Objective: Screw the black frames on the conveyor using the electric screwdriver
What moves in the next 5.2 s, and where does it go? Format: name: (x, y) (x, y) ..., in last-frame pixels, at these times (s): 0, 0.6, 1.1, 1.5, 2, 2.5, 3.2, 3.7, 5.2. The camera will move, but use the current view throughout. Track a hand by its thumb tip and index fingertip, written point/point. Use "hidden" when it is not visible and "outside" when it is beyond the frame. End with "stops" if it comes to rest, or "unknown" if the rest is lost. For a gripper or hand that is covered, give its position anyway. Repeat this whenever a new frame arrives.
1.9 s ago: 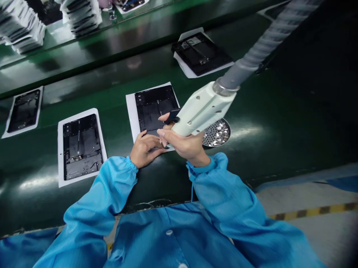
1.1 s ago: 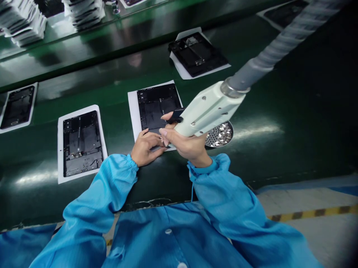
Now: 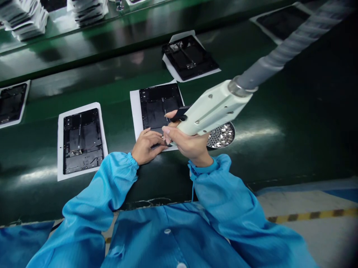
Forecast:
white electric screwdriver: (213, 109) (203, 105) (187, 113) (183, 114) (183, 103) (216, 96) (190, 108) (174, 118) (288, 79)
black tablet frame on white sheet: (161, 112) (161, 112) (161, 112) (161, 112) (161, 112) (172, 118) (130, 42) (124, 49) (124, 49)
black tablet frame on white sheet: (189, 57) (189, 57) (189, 57) (189, 57) (189, 57) (189, 57) (189, 57) hidden (167, 112)
left hand: (167, 146)/(165, 147) (166, 147)/(163, 130) (164, 145)/(163, 125) (164, 145)/(163, 126) (164, 146)/(163, 130) (138, 133)/(129, 137) (76, 76)/(69, 77) unknown
right hand: (162, 127)/(167, 116) (161, 123)/(164, 114) (156, 127)/(159, 121) (153, 129)/(157, 124) (157, 116)/(164, 116) (190, 111)/(196, 111) (181, 117)/(187, 119) (169, 132)/(165, 115) (231, 96)/(238, 94)

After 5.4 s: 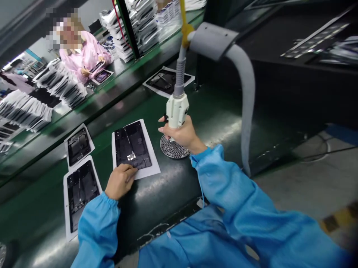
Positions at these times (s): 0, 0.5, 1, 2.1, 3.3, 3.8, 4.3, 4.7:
white electric screwdriver: (177, 112) (170, 118) (170, 119) (173, 117) (148, 142) (145, 143) (169, 109) (163, 113)
left hand: (130, 175)/(137, 169) (149, 178)/(152, 176) (144, 171)/(147, 170) (148, 172)/(147, 173) (150, 169)/(154, 166) (149, 169)/(153, 166) (150, 168)/(148, 159) (150, 170)/(149, 162)
right hand: (158, 129)/(161, 124) (156, 134)/(157, 127) (156, 135)/(157, 129) (154, 136)/(157, 130) (135, 157)/(140, 157) (132, 160)/(132, 150) (149, 129)/(154, 123) (145, 132)/(150, 124)

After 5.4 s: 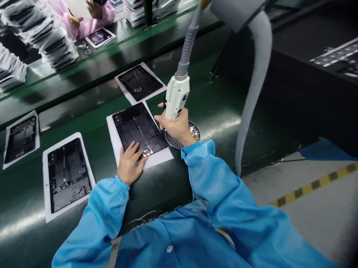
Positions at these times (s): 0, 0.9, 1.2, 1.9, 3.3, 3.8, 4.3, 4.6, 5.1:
white electric screwdriver: (177, 98) (153, 128) (155, 128) (158, 120) (158, 119) (160, 124) (162, 130) (168, 125) (186, 100)
black tablet frame on white sheet: (139, 132) (139, 132) (139, 132) (139, 132) hidden (38, 122) stops
black tablet frame on white sheet: (140, 82) (140, 82) (140, 82) (140, 82) (140, 82) (105, 90) (111, 94) (130, 119) (137, 134)
right hand: (153, 115)/(160, 108) (132, 147)/(136, 141) (134, 147)/(139, 147) (135, 142)/(141, 144) (147, 130)/(156, 135) unknown

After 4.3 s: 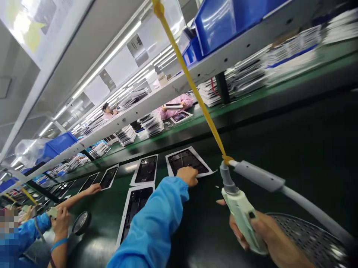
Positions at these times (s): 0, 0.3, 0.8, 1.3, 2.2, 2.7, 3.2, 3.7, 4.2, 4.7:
white electric screwdriver: (244, 218) (250, 216) (284, 195) (269, 195) (265, 195) (263, 196) (273, 200) (273, 200) (244, 211) (244, 218)
black tablet frame on white sheet: (187, 163) (203, 188) (211, 207) (212, 204) stops
left hand: (195, 180)/(196, 179) (217, 224)/(220, 225) (226, 250)/(228, 249) (214, 243)/(221, 248) (206, 222)/(208, 218) (207, 220)/(206, 216) (229, 247)/(228, 241) (228, 251)/(231, 247) (231, 252)/(237, 250) (232, 255)/(239, 252)
right hand: (245, 215)/(222, 217) (261, 218)/(241, 221) (307, 203)/(254, 188) (296, 201)/(247, 192) (289, 201)/(258, 205) (286, 203)/(250, 199) (301, 213)/(247, 195) (274, 215)/(243, 195) (207, 215)/(214, 206) (209, 222)/(219, 225)

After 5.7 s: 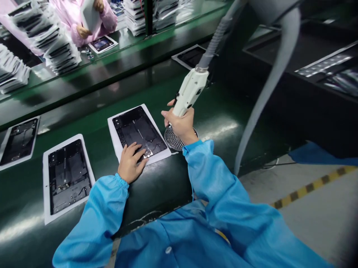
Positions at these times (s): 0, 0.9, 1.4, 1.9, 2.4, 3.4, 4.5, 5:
white electric screwdriver: (190, 92) (181, 97) (156, 119) (154, 128) (176, 110) (158, 120) (173, 112) (191, 104)
black tablet frame on white sheet: (138, 134) (138, 134) (138, 134) (138, 134) (138, 134) (107, 101) (77, 114) (77, 114)
black tablet frame on white sheet: (69, 176) (69, 176) (69, 176) (69, 176) (69, 176) (69, 176) (82, 172) (138, 130)
left hand: (147, 158)/(146, 151) (146, 159)/(145, 152) (148, 158)/(147, 149) (148, 159)/(149, 151) (150, 161)/(149, 150) (89, 115)/(78, 108) (64, 180)/(62, 182) (121, 133)/(115, 133)
right hand: (161, 112)/(168, 107) (159, 114)/(165, 107) (135, 139)/(138, 131) (133, 146)/(138, 138) (147, 130)/(151, 127) (148, 129)/(150, 125) (154, 131)/(156, 132) (167, 121)/(176, 117)

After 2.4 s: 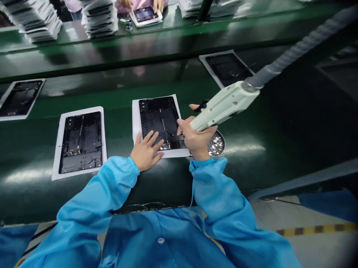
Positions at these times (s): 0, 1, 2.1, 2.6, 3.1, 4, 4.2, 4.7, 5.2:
white electric screwdriver: (224, 106) (193, 112) (223, 106) (244, 104) (243, 103) (228, 105) (226, 104) (222, 107) (222, 106)
black tablet frame on white sheet: (161, 124) (142, 76) (115, 78) stops
black tablet frame on white sheet: (81, 141) (81, 141) (99, 141) (173, 116) (157, 125) stops
left hand: (163, 153)/(164, 142) (115, 86)/(105, 75) (75, 145)/(71, 146) (147, 115)/(138, 114) (139, 125)/(130, 119) (145, 136)/(146, 134) (143, 135)/(143, 130) (145, 127)/(145, 128) (155, 144)/(155, 145)
right hand: (177, 120)/(183, 117) (179, 119)/(183, 115) (193, 121)/(192, 124) (206, 116)/(217, 115) (205, 113)/(210, 112) (200, 115)/(202, 111) (199, 115)/(202, 111) (194, 118)/(198, 114) (193, 119)/(198, 115)

